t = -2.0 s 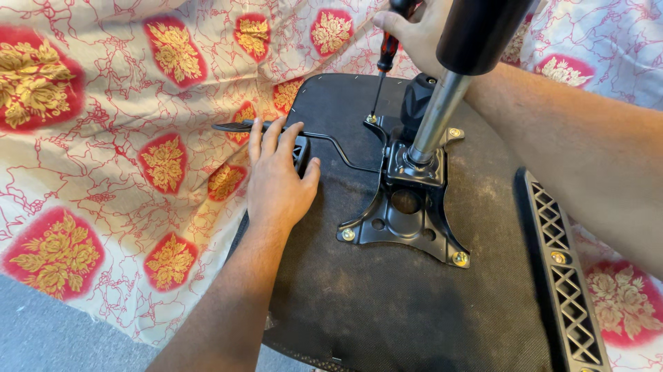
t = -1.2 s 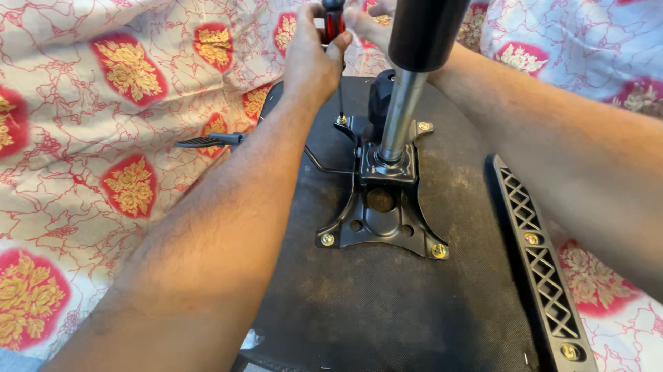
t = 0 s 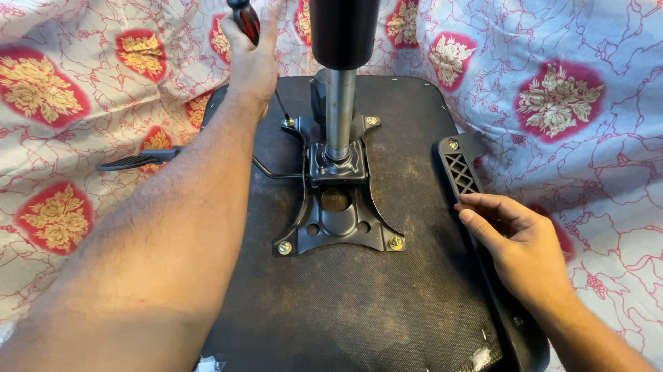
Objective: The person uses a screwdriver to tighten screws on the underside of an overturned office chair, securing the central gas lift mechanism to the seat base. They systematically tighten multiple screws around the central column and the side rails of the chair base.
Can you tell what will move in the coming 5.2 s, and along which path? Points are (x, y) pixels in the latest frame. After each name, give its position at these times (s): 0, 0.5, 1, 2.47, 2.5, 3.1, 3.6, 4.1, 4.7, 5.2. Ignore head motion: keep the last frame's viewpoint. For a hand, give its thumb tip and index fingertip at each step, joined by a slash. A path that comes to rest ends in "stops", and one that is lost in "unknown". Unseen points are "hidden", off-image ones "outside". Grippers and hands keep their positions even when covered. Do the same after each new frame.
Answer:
red and black screwdriver: (253, 33) (277, 54) (287, 57) (270, 28) (268, 26) (266, 23) (287, 51) (279, 51) (271, 43) (279, 44)
left hand: (269, 17)/(257, 22) (271, 25)/(264, 11) (291, 34)/(278, 14) (280, 27)/(268, 5) (279, 28)/(265, 8) (277, 25)/(278, 24) (280, 28)/(285, 22) (276, 27)/(275, 15) (275, 29)/(275, 29) (287, 31)/(283, 22)
right hand: (465, 216)/(462, 201) (465, 214)/(461, 203) (375, 249)/(383, 203) (360, 253)/(376, 192) stops

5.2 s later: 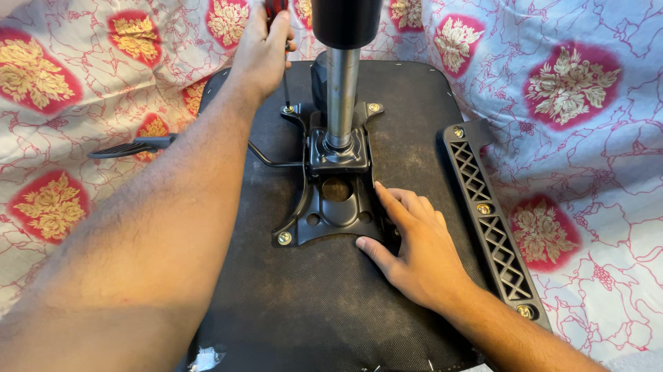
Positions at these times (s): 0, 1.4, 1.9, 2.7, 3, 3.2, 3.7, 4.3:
red and black screwdriver: (282, 31) (283, 44) (317, 42) (269, 43) (271, 44) (273, 46) (277, 46) (286, 44)
left hand: (290, 18)/(286, 8) (272, 17)/(273, 3) (331, 42)/(335, 39) (262, 13)/(268, 16) (267, 18)/(271, 14) (273, 9)/(272, 13) (289, 23)/(281, 13) (291, 22)/(288, 14)

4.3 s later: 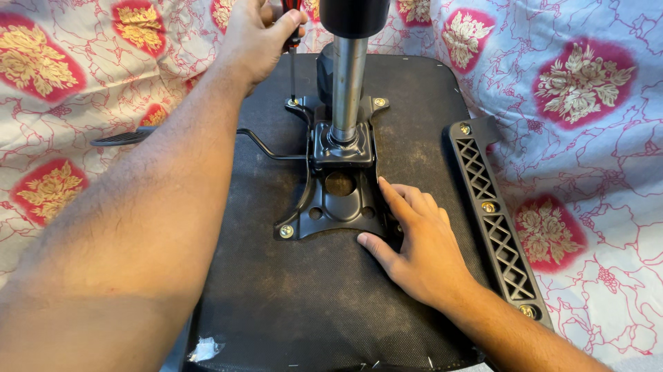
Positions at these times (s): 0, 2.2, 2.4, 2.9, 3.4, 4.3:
red and black screwdriver: (292, 37) (286, 33) (280, 36) (290, 69) (283, 68) (289, 80)
left hand: (298, 14)/(295, 6) (289, 4)/(276, 16) (281, 6)/(280, 22) outside/(295, 14) outside/(289, 10) (302, 11)/(299, 23)

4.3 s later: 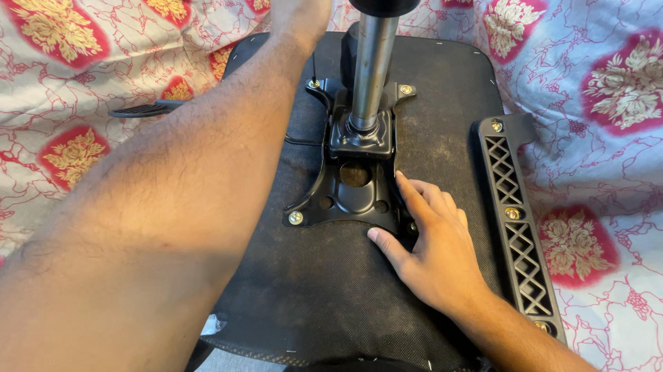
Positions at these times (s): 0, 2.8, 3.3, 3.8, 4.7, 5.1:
red and black screwdriver: (314, 62) hidden (421, 105) (491, 100) (489, 115) (484, 120)
right hand: (374, 237)/(400, 175) (380, 218)/(404, 165) (497, 120)/(486, 86) (472, 107)/(505, 55) (469, 123)/(547, 19) (475, 101)/(501, 35)

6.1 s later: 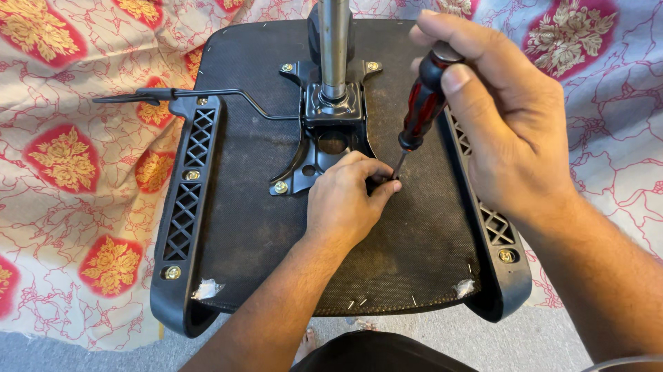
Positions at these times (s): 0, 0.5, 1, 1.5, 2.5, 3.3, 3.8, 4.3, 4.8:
red and black screwdriver: (420, 116) (432, 115) (424, 113) (419, 110) (431, 114) (424, 112) (422, 110) (426, 107) (432, 110)
left hand: (401, 186)/(388, 177) (399, 186)/(389, 179) (399, 187)/(389, 179) (398, 187)/(389, 180) (392, 189)/(386, 181) (381, 182)/(385, 178) stops
right hand: (441, 73)/(434, 31) (439, 72)/(434, 28) (425, 69)/(431, 24) (434, 65)/(422, 24) (434, 66)/(429, 21) (430, 70)/(426, 22) (419, 79)/(421, 28) (447, 62)/(428, 10) (444, 62)/(432, 15)

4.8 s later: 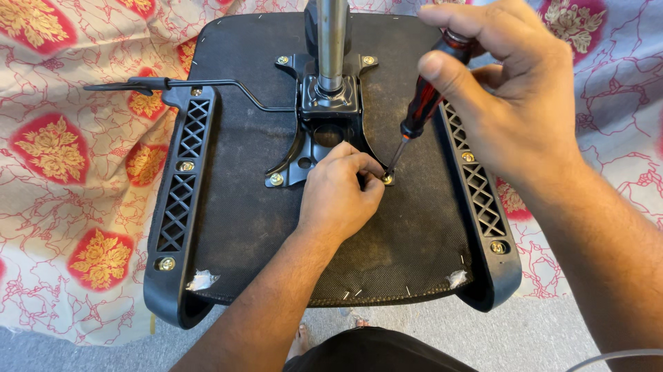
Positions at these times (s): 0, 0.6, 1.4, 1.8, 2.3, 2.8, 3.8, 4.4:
right hand: (436, 59)/(425, 12) (421, 67)/(428, 28) (437, 57)/(426, 27) (432, 73)/(411, 28) (421, 69)/(417, 26) (428, 71)/(422, 19) (415, 93)/(432, 33) (404, 91)/(428, 37)

